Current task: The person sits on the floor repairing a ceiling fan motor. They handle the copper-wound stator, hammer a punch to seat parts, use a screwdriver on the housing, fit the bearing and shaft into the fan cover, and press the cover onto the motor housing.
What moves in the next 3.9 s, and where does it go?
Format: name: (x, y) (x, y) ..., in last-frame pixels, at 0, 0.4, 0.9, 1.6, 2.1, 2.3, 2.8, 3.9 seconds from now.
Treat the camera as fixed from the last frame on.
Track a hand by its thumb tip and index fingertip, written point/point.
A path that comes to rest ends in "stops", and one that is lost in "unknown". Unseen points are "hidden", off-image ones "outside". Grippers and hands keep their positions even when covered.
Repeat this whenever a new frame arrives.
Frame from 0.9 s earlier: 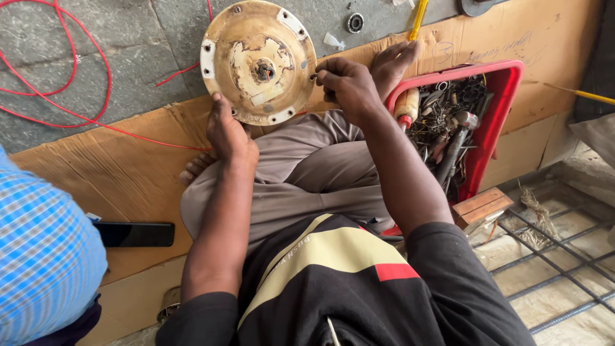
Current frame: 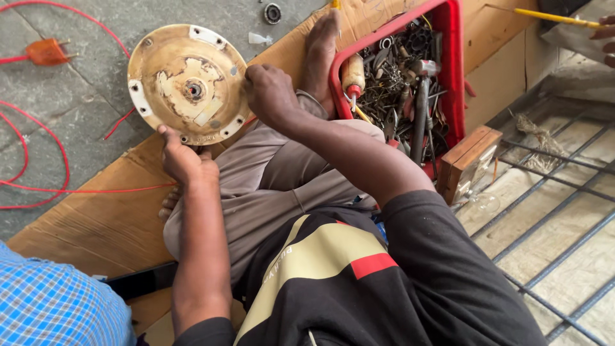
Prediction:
right hand: (231, 71)/(238, 67) (235, 73)/(244, 65) (242, 73)/(248, 67) (237, 77)/(240, 64) (238, 74)/(243, 65) (239, 75)/(248, 74) stops

